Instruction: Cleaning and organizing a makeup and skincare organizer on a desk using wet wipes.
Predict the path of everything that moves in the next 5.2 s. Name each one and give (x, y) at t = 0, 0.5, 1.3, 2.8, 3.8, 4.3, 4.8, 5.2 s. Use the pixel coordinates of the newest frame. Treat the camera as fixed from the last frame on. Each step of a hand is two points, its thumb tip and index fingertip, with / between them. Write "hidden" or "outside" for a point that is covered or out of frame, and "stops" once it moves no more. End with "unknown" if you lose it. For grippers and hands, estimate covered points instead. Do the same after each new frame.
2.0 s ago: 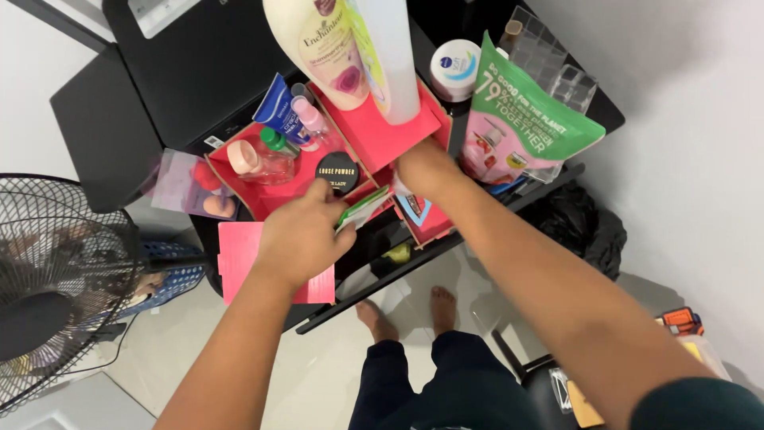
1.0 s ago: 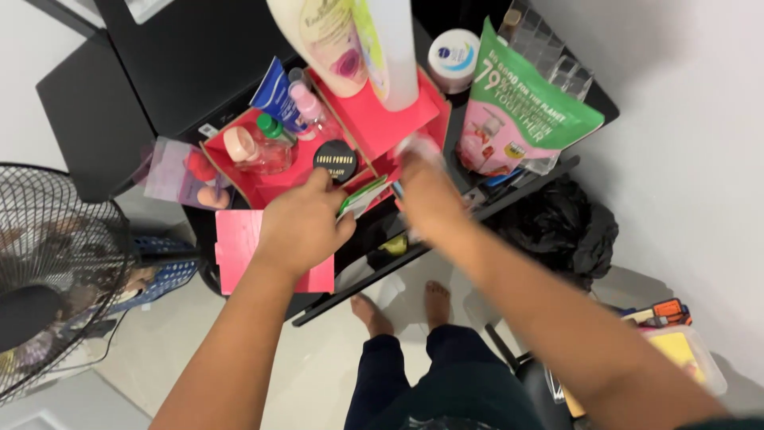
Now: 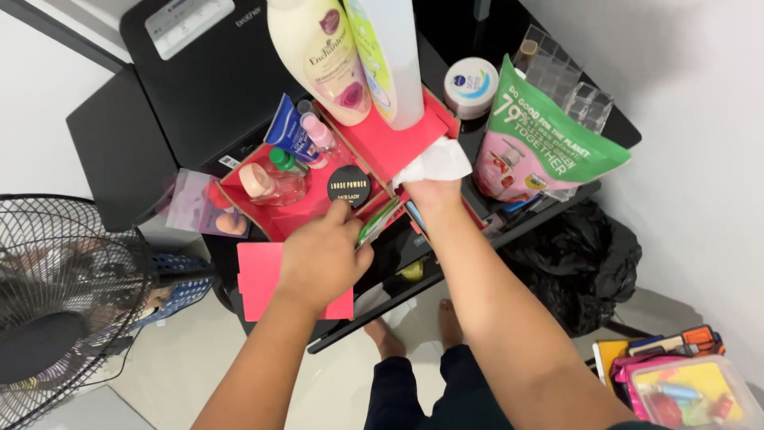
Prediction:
white wet wipe: (434, 164) (437, 179) (438, 177) hidden (491, 318) (479, 240) (478, 218) (477, 200)
flat red organizer panel: (286, 282) (286, 280) (285, 276) (287, 277) (373, 353) (385, 345) (411, 346) (418, 355)
green and white sachets: (380, 221) (379, 219) (379, 219) (381, 227) (426, 274) (434, 193) (424, 178) (423, 182)
left hand: (366, 246)/(352, 239) (365, 243)/(352, 237) (366, 246)/(353, 239) (367, 249)/(354, 241) (417, 269)/(425, 251) (418, 260)/(424, 267) (428, 253)/(437, 253) (434, 271)/(448, 260)
right hand: (439, 127)/(418, 105) (446, 142)/(421, 118) (454, 148)/(423, 125) (414, 174)/(407, 168) (477, 263)/(456, 248) (452, 197)/(456, 195) (431, 205)/(441, 194) (416, 193)/(412, 183)

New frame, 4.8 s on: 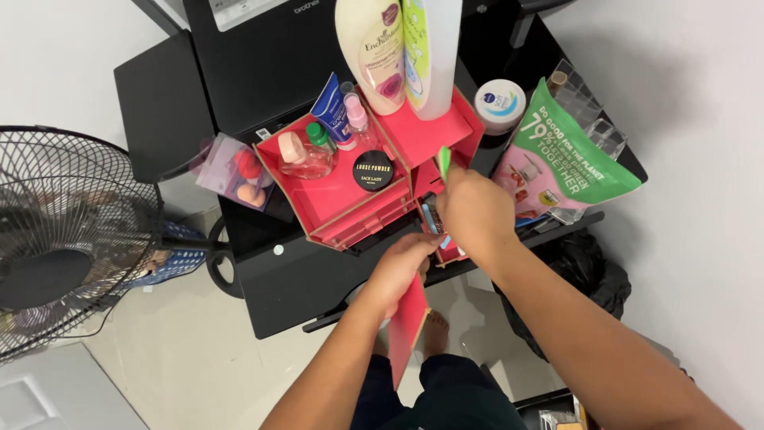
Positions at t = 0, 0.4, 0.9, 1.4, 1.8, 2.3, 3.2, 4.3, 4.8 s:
white wet wipe: (484, 215) (486, 198) (474, 248) (450, 232) (513, 273) (490, 195) (454, 252) (460, 255) (460, 255)
flat red organizer panel: (407, 325) (411, 336) (414, 300) (403, 275) (434, 233) (453, 162) (457, 151) (462, 158) (461, 152)
left hand: (435, 239)/(442, 242) (437, 259)/(451, 251) (424, 210)/(419, 191) (424, 200)/(420, 169) (399, 167)/(392, 164) (446, 169)/(448, 158) (438, 157)/(437, 148) (437, 174)/(439, 164) (436, 168)/(439, 158)
right hand: (444, 194)/(454, 186) (429, 183)/(427, 174) (442, 215)/(454, 202) (428, 191)/(429, 176) (493, 247)/(466, 218) (482, 149)/(475, 145) (437, 211)/(435, 179) (444, 212)/(446, 173) (446, 211)/(446, 172)

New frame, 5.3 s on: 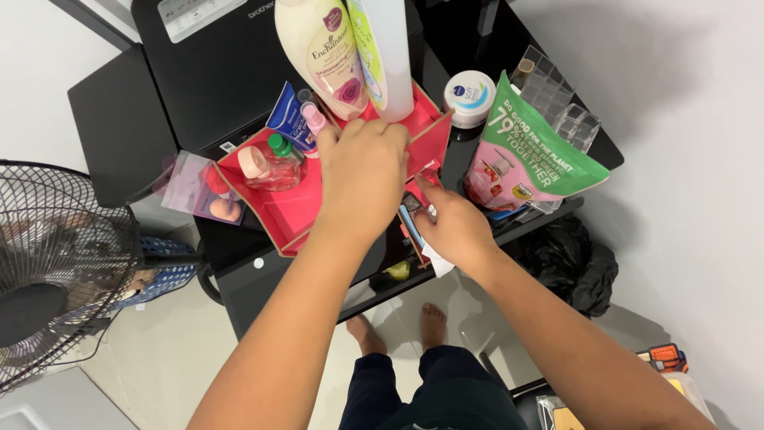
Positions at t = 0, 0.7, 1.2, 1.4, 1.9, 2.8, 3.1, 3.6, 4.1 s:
white wet wipe: (438, 263) (445, 256) (448, 256) (448, 256) (449, 248) (456, 175) (466, 176) (471, 204) (460, 269)
flat red organizer panel: (425, 146) (423, 149) (423, 149) (423, 148) (420, 153) (419, 157) (421, 155) (417, 152) (406, 154)
left hand: (399, 155)/(400, 148) (400, 157)/(396, 151) (400, 157)/(398, 152) (399, 159)/(396, 154) (388, 163)/(392, 154) (391, 165)/(397, 151) (393, 163)/(395, 150) (384, 173)/(402, 118) (390, 235)/(392, 226)
right hand: (419, 217)/(417, 175) (428, 213)/(429, 169) (434, 214)/(435, 172) (434, 213)/(433, 173) (438, 208)/(438, 167) (435, 134)/(434, 127) (431, 130)/(435, 125) (436, 152)/(431, 109) (447, 233)/(460, 224)

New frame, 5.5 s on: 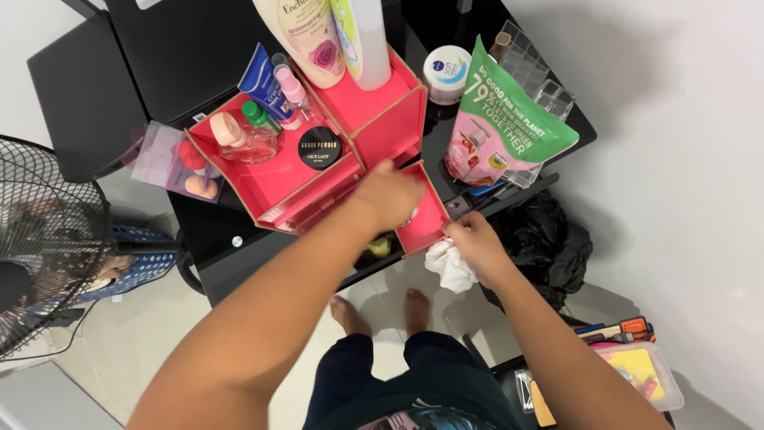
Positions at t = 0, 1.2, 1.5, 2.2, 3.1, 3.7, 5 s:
white wet wipe: (450, 265) (453, 273) (463, 278) (429, 301) outside (60, 401) outside
small red drawer: (418, 210) (417, 217) (423, 230) (365, 255) outside outside outside
blue and brown hair clips: (408, 216) (413, 214) (413, 239) (259, 317) outside hidden hidden
left hand: (401, 203)/(402, 204) (411, 211)/(407, 207) (409, 226)/(408, 222) (257, 301)/(267, 298) outside outside/(71, 420) outside/(114, 406)
right hand: (447, 226)/(451, 228) (450, 236)/(454, 236) (456, 240)/(463, 236) (415, 260)/(421, 256) (141, 427)/outside (58, 391)/(49, 363) outside

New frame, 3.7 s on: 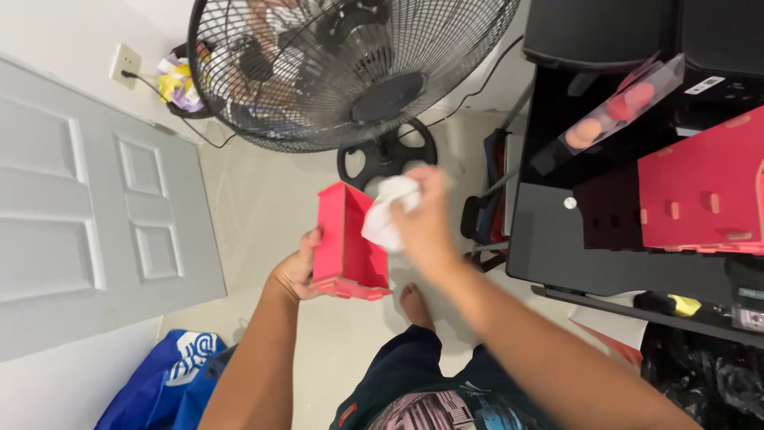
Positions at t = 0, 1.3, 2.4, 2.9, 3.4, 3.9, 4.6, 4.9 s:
white wet wipe: (389, 213) (346, 256) (386, 206) (346, 203) hidden hidden (410, 233) (445, 244)
small red drawer: (352, 242) (336, 232) (343, 223) (350, 225) (371, 227) (377, 230) (394, 233) (422, 218)
left hand: (311, 228)/(373, 232) (303, 221)/(360, 238) (308, 203)/(369, 223) (311, 205)/(371, 224) (348, 216)/(384, 239) (365, 223)/(387, 247) (393, 234)/(384, 221) (421, 216)/(421, 228)
right hand: (394, 204)/(408, 177) (370, 272)/(363, 275) (388, 204)/(377, 199) (350, 227)/(344, 189) (374, 222)/(372, 198) (375, 214)/(371, 202) (404, 231)/(419, 221) (458, 260)/(457, 243)

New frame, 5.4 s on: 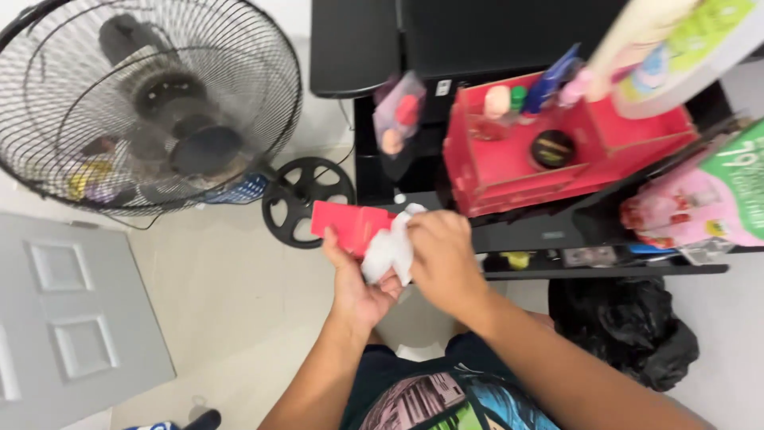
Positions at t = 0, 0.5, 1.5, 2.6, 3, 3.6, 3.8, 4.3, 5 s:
white wet wipe: (389, 251) (486, 247) (612, 285) (643, 252) (672, 247) (645, 220) (630, 216) (645, 200) (671, 177)
flat red organizer panel: (639, 161) (639, 161) (639, 161) (639, 161) (639, 161) (639, 161) (639, 161) (644, 162) (636, 178)
small red drawer: (351, 227) (381, 246) (569, 270) (599, 232) (625, 217) (602, 211) (592, 209) (603, 192) hidden
blue and brown hair clips: hidden hidden hidden (613, 196) (593, 200) (606, 202) (606, 202) hidden hidden
red cosmetics organizer: (559, 141) (559, 141) (559, 141) (559, 141) (559, 141) (598, 135) (596, 136) (593, 133) (583, 147)
left hand: (321, 233)/(380, 241) (324, 263)/(394, 229) (563, 276)/(567, 277) (650, 210)/(618, 210) (610, 209)/(567, 199) (575, 197)/(566, 155) (542, 180)/(524, 142) (503, 177)/(479, 140) (479, 169)/(470, 172)
right hand: (410, 252)/(406, 237) (474, 253)/(475, 233) (609, 298)/(606, 281) (648, 257)/(651, 249) (678, 250)/(666, 236) (651, 219)/(639, 212) (630, 216)/(614, 212) (639, 202)/(629, 179) (687, 167)/(684, 153)

